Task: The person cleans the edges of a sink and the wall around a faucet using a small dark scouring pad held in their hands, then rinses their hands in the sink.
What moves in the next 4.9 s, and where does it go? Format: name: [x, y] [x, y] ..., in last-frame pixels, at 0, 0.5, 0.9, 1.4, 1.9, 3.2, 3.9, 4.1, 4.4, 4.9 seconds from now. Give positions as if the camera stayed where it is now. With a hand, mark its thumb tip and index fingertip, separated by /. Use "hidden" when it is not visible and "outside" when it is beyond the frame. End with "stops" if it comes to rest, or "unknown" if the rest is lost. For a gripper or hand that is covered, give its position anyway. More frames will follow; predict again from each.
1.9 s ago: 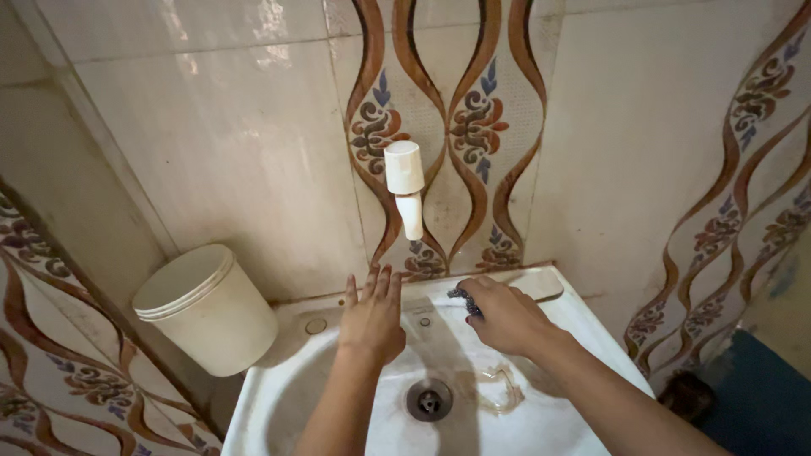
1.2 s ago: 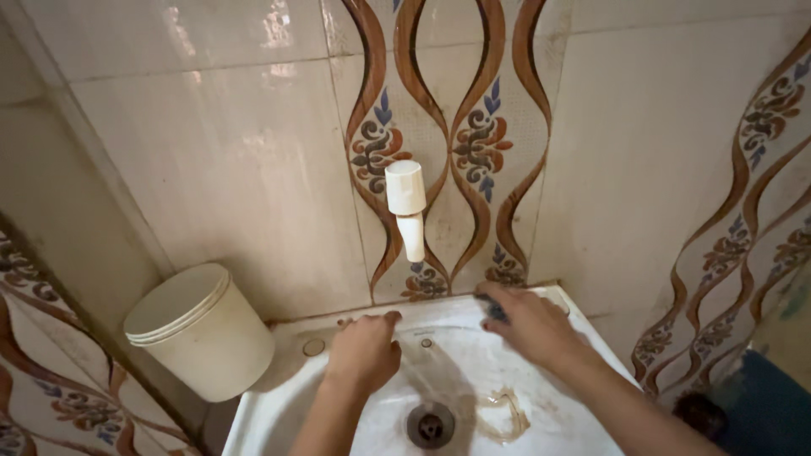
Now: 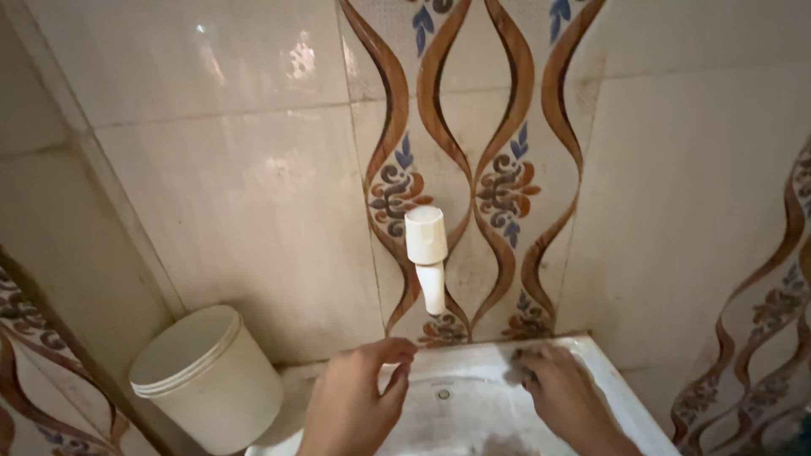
small dark scouring pad: [521, 367] [546, 354] [551, 358] [539, 358] [535, 364] [500, 337] [411, 325] [454, 307] [444, 321] [461, 312]
left hand: [403, 367]/[412, 342] [509, 388]/[515, 355] [540, 363]/[528, 344] [535, 361]/[530, 344] [530, 361]/[527, 345] [486, 327]/[490, 329] [400, 329]/[407, 321] [445, 305]/[445, 283] [436, 325]/[441, 306] [453, 314]/[452, 307]
right hand: [529, 381]/[516, 357] [539, 374]/[531, 331] [540, 373]/[537, 338] [548, 370]/[536, 347] [544, 371]/[544, 365] [501, 352]/[500, 347] [423, 344]/[415, 328] [461, 311]/[452, 290] [450, 340]/[442, 328] [480, 328]/[469, 309]

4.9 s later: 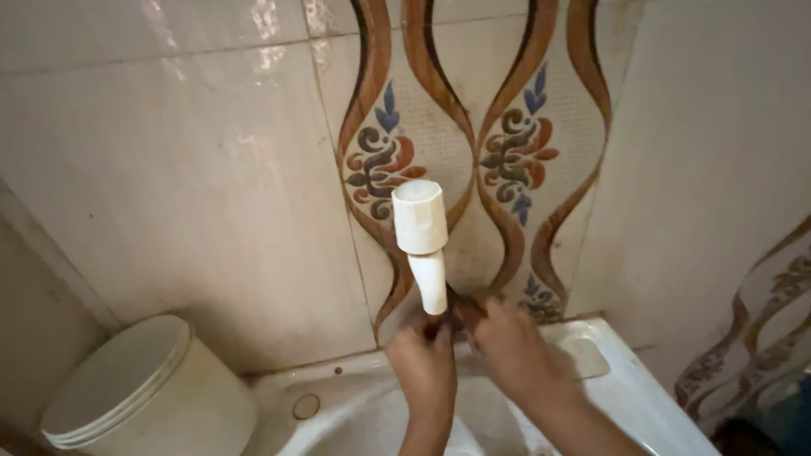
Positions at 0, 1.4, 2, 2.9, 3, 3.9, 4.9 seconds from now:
small dark scouring pad: [455, 317] [461, 302] [455, 313] [508, 350] [513, 354] [561, 333] [523, 321]
left hand: [446, 321]/[444, 312] [435, 306]/[438, 291] [449, 319]/[446, 314] [508, 357]/[510, 346] [502, 357]/[502, 340] [522, 380]/[526, 373] [520, 375]/[516, 372]
right hand: [476, 333]/[463, 312] [469, 300]/[472, 275] [465, 318]/[456, 296] [537, 377]/[523, 368] [539, 369]/[522, 338] [571, 339]/[566, 318] [528, 334]/[539, 328]

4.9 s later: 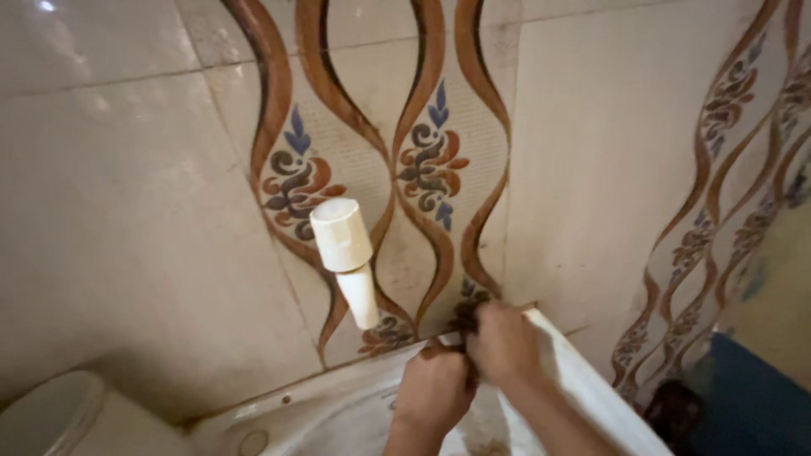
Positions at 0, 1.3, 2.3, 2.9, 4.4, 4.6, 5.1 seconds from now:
small dark scouring pad: [468, 322] [471, 324] [514, 311] [518, 326] [545, 380] [557, 385] [549, 364]
left hand: [469, 375]/[465, 373] [473, 379]/[466, 376] [455, 394]/[454, 366] [486, 382]/[465, 344] [546, 388]/[544, 377] [541, 377]/[546, 374] [532, 370]/[537, 368]
right hand: [473, 334]/[483, 327] [476, 329]/[482, 324] [512, 320]/[522, 306] [520, 331]/[516, 320] [561, 388]/[547, 379] [561, 379]/[546, 367] [560, 373]/[553, 370]

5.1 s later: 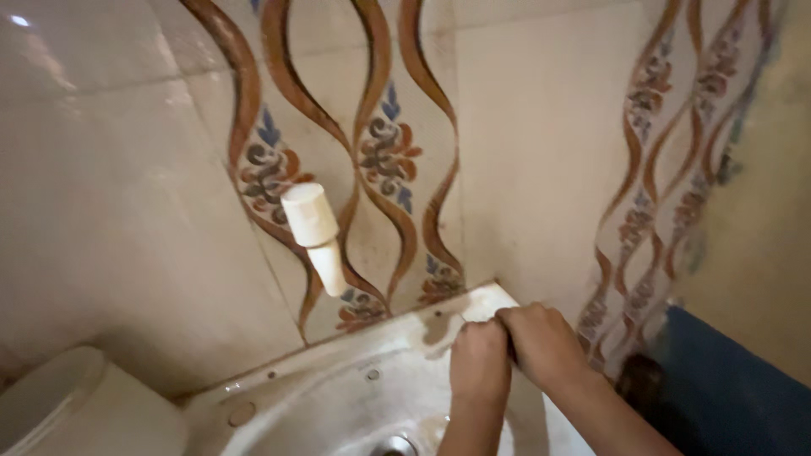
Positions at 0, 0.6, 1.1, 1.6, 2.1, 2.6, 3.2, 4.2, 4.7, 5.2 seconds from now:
small dark scouring pad: [508, 337] [502, 329] [451, 324] [437, 319] [427, 323] [415, 327] [416, 330] [356, 352] [373, 357] [393, 350]
left hand: [495, 345]/[499, 343] [487, 337]/[491, 338] [440, 331]/[443, 329] [419, 369]/[417, 347] [420, 339]/[424, 329] [402, 331]/[405, 340] [403, 327]/[406, 337] [348, 340]/[352, 344] [360, 348]/[363, 356] [325, 340]/[331, 350]
right hand: [516, 343]/[510, 341] [501, 333]/[500, 326] [450, 329]/[440, 311] [449, 325]/[447, 316] [421, 330]/[422, 320] [409, 330]/[409, 319] [407, 339]/[409, 325] [344, 356]/[343, 339] [365, 358]/[367, 354] [316, 361]/[321, 339]

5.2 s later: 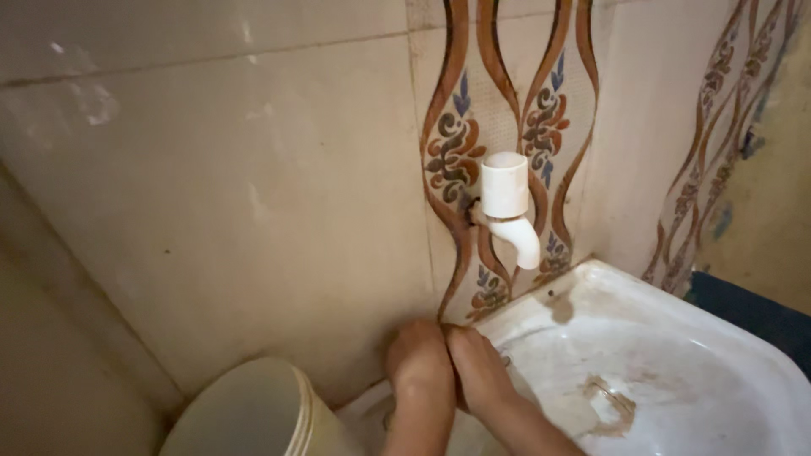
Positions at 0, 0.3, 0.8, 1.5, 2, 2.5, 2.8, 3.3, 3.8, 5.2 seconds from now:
small dark scouring pad: [515, 337] [530, 330] [556, 318] [595, 433] [617, 326] [599, 296] [580, 316] [543, 284] [518, 298] [537, 241]
left hand: [427, 338]/[431, 348] [463, 341]/[465, 348] [531, 392]/[534, 363] [569, 432]/[550, 417] [580, 303]/[562, 297] [585, 303]/[588, 277] [565, 315]/[570, 297] [519, 303]/[524, 268] [498, 296]/[502, 282] [519, 260]/[515, 252]
right hand: [444, 358]/[443, 334] [474, 342]/[477, 327] [558, 327]/[558, 305] [608, 439]/[588, 411] [611, 323]/[612, 296] [599, 305]/[602, 287] [585, 334]/[578, 294] [531, 286]/[529, 266] [505, 290]/[513, 276] [542, 246]/[538, 229]

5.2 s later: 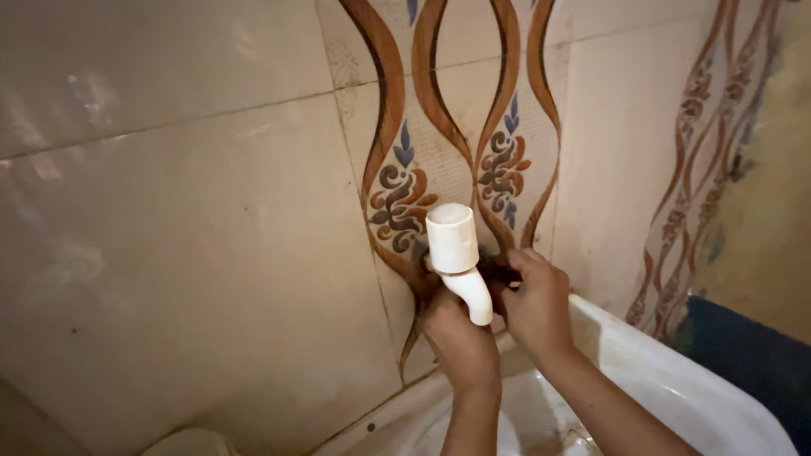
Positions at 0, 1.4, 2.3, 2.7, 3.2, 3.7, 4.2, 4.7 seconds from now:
small dark scouring pad: [495, 275] [483, 323] [470, 297] [472, 282] [485, 267] [432, 306] [428, 304] [416, 270]
left hand: [476, 295]/[472, 286] [465, 323]/[473, 317] [457, 314]/[453, 295] [461, 289]/[467, 273] [463, 303]/[456, 286] [431, 307]/[414, 301] [423, 306]/[414, 289] [405, 290]/[396, 268]
right hand: [500, 280]/[496, 262] [480, 314]/[473, 301] [488, 301]/[480, 288] [489, 274]/[480, 271] [491, 275]/[490, 261] [446, 308]/[452, 293] [439, 306]/[441, 301] [420, 292]/[404, 283]

